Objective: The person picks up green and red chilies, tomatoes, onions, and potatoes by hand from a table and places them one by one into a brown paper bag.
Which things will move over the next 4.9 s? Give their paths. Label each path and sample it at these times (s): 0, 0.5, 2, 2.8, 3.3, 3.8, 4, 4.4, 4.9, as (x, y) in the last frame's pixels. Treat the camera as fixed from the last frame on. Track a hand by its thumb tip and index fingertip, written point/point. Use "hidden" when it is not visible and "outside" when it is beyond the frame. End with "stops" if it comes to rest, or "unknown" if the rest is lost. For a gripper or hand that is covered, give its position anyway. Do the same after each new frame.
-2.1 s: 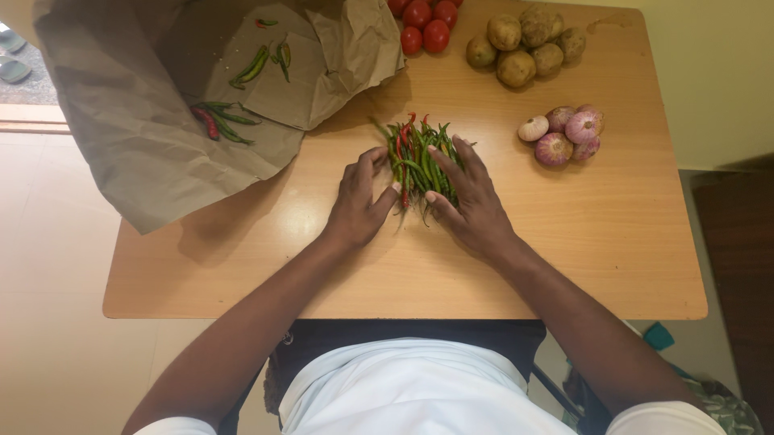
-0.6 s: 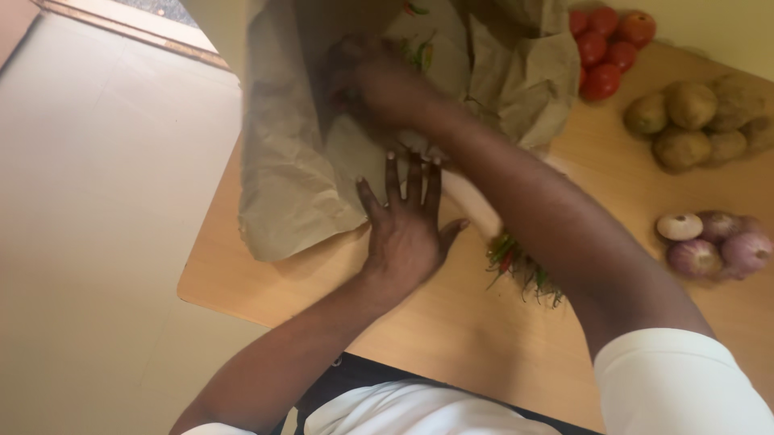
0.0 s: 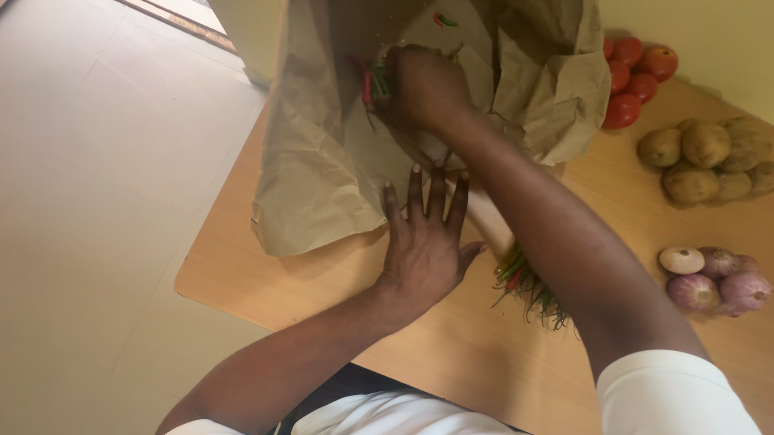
long red chili: (368, 85) hidden (496, 236) (532, 290) (571, 331) (550, 317) (542, 312) stops
long green chili: hidden hidden hidden (647, 320) (634, 345) (619, 332) (614, 333) (601, 332) (609, 333)
left hand: (480, 244)/(458, 176) (484, 245)/(461, 176) (504, 246)/(536, 237) (532, 287)/(530, 298) (584, 348)/(571, 351) (571, 349)/(557, 338) (568, 345)/(555, 334) (567, 342)/(554, 327) (562, 345)/(548, 331)
right hand: (379, 103)/(394, 77) (359, 84)/(371, 60) (514, 263)/(509, 246) (637, 327)/(651, 321) (628, 360)/(639, 339) (613, 356)/(602, 344) (627, 346)/(615, 336) (587, 349)/(582, 327) (598, 344)/(583, 329)

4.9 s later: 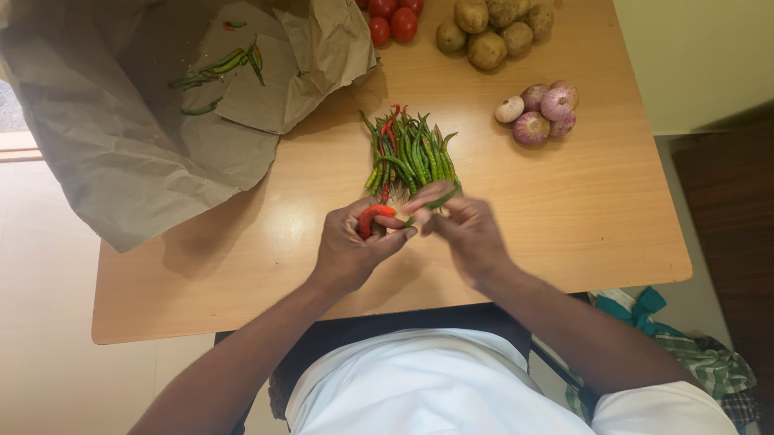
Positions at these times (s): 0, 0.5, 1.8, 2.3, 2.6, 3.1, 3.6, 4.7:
long red chili: (369, 215) (352, 187) (375, 200) (359, 211) (357, 211) (354, 210) (376, 185) (420, 195)
long green chili: (435, 203) (447, 153) hidden hidden hidden hidden hidden hidden
green chili: hidden hidden (424, 195) (420, 200) (425, 199) (423, 210) (437, 161) hidden
left hand: (410, 234)/(396, 229) (374, 197)/(382, 193) (396, 214)/(407, 218) (407, 229)/(408, 230) (407, 232)/(400, 233) (408, 231)/(394, 219) (378, 199)/(387, 191) (406, 234)/(407, 226)
right hand: (423, 214)/(413, 210) (436, 176)/(448, 146) (431, 197)/(426, 189) (415, 224)/(408, 222) (418, 220)/(407, 217) (412, 219)/(403, 210) (429, 163)/(436, 152) (410, 225)/(400, 221)

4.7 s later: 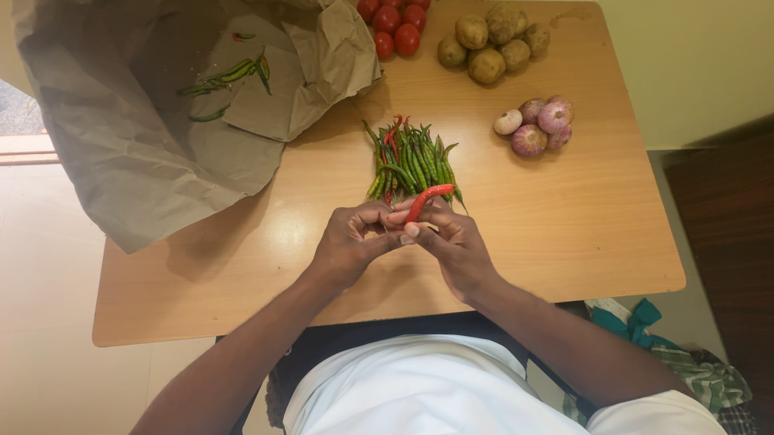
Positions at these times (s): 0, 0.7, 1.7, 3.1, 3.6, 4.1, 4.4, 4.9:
long red chili: (423, 199) (420, 213) (425, 209) (397, 158) (389, 182) stops
left hand: (409, 238)/(410, 230) (409, 239)/(405, 233) (408, 239)/(401, 231) (398, 189)/(388, 181) (371, 174)/(363, 169) (324, 180)/(280, 138) (330, 187)/(287, 147) (325, 185)/(279, 145)
right hand: (413, 229)/(403, 225) (423, 219)/(413, 214) (427, 219)/(413, 211) (466, 159)/(458, 160) (462, 167)/(459, 163) (376, 134)/(376, 128) (243, 71)/(236, 69) (192, 65)/(188, 50)

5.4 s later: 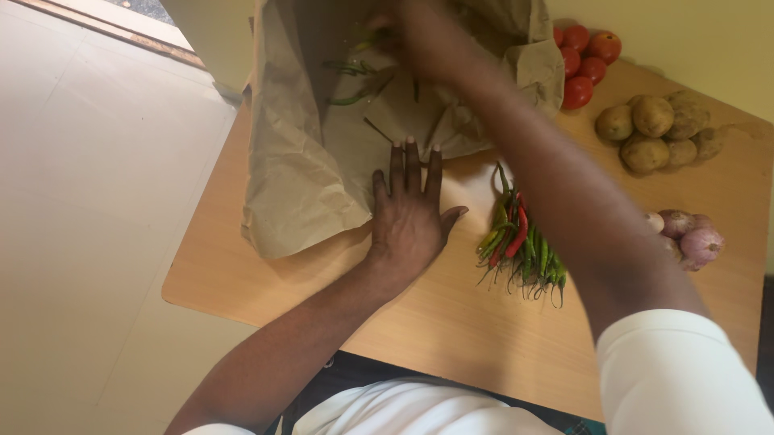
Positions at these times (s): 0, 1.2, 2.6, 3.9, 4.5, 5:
small green chili: hidden hidden hidden (584, 283) (596, 305) (583, 317)
left hand: (462, 209)/(433, 150) (466, 210)/(431, 150) (492, 223)/(481, 181) (518, 269)/(529, 268) (559, 316)/(554, 325) (556, 330)/(549, 331)
right hand: (376, 43)/(369, 30) (345, 44)/(340, 40) (499, 228)/(503, 205) (576, 298)/(573, 284) (583, 321)/(571, 308) (604, 322)/(586, 312)

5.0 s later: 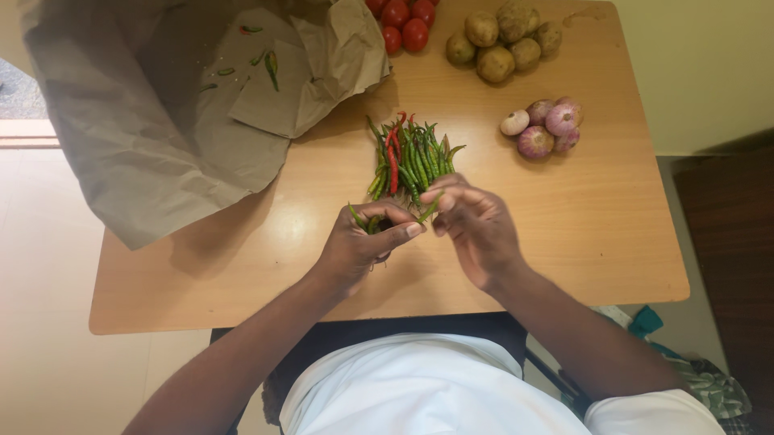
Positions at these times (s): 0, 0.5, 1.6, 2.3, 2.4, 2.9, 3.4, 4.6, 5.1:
green chili: hidden hidden (372, 208) (389, 210) (400, 210) (430, 189) (417, 191) (428, 191) (420, 152)
light green chili: hidden hidden (370, 213) (375, 202) (372, 198) (374, 211) (367, 211) (355, 208) (353, 178)
slender green chili: hidden hidden (370, 227) (383, 235) (380, 231) (362, 222) (357, 221) hidden (356, 224)
left hand: (414, 230)/(410, 233) (413, 229)/(407, 232) (366, 181)/(404, 177) (399, 202)/(426, 186) (393, 199)/(424, 181) (406, 220)/(417, 218) (404, 221)/(411, 215) (407, 222)/(395, 213) (360, 186)/(380, 190)
right hand: (445, 205)/(433, 204) (439, 203)/(426, 197) (383, 230)/(385, 210) (397, 227)/(402, 200) (404, 224)/(408, 198) (434, 202)/(429, 192) (416, 221)/(409, 214) (407, 216)/(397, 210) (432, 161)/(438, 139)

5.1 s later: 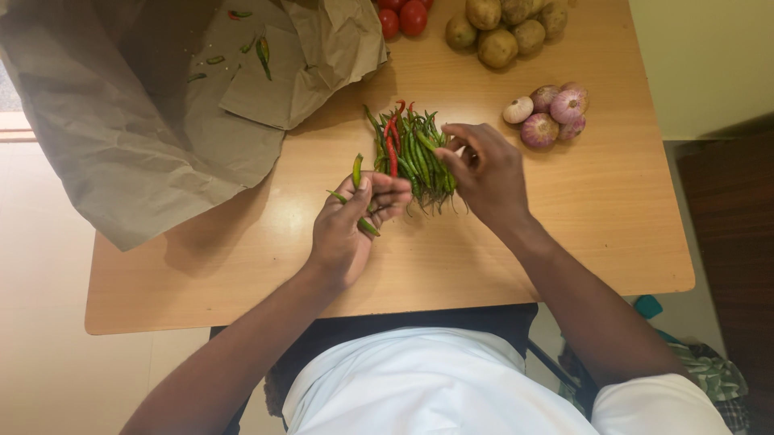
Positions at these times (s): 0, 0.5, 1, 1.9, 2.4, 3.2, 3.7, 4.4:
light green chili: (357, 172) (399, 190) (439, 174) (434, 188) (440, 197) (442, 151) hidden hidden
slender green chili: (360, 220) (386, 231) (363, 211) (358, 212) (362, 218) (368, 211) (386, 205) (436, 203)
left hand: (363, 180)/(384, 183) (402, 198)/(426, 163) (403, 202)/(416, 211) (413, 221)/(415, 219) (418, 231)/(410, 229) (366, 179)/(388, 171) (404, 209)/(415, 168) (423, 231)/(420, 229)
right hand: (438, 152)/(445, 128) (399, 223)/(409, 203) (438, 200)/(426, 192) (424, 212)/(414, 207) (456, 195)/(442, 190) (437, 169)/(444, 142) (396, 230)/(400, 213) (441, 205)/(438, 198)

